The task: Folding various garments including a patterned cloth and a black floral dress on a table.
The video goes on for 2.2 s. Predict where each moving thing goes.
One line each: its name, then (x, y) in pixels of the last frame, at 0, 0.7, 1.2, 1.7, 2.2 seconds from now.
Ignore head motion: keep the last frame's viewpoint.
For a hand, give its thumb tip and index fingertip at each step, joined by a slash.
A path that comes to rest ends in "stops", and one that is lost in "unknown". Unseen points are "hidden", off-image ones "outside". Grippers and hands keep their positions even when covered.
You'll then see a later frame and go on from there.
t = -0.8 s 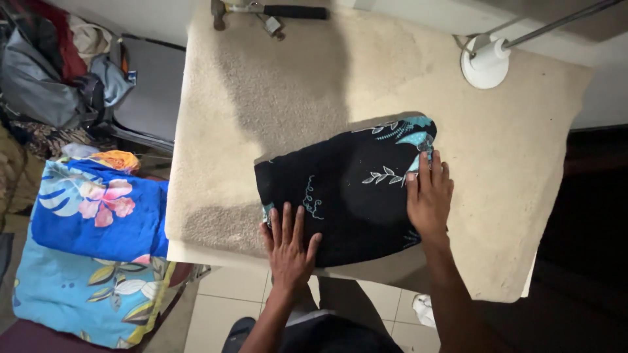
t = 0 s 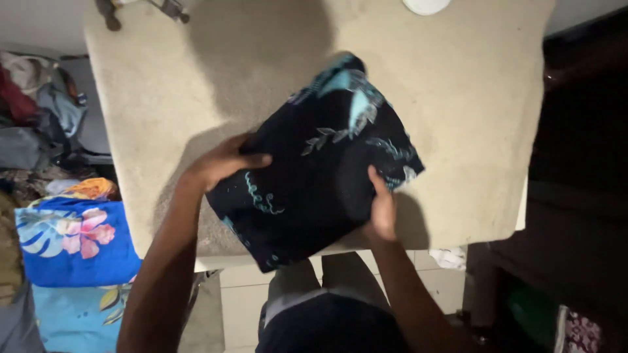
black floral dress: (314, 167) (347, 159) (360, 155) (357, 172) (350, 169)
left hand: (271, 163)/(262, 142) (361, 254)/(353, 238) (284, 117)/(277, 91) (269, 126)/(253, 106) (253, 111)/(249, 109)
right hand: (375, 171)/(364, 164) (315, 117)/(315, 82) (361, 134)/(372, 108) (453, 163)/(469, 151) (444, 128)/(448, 124)

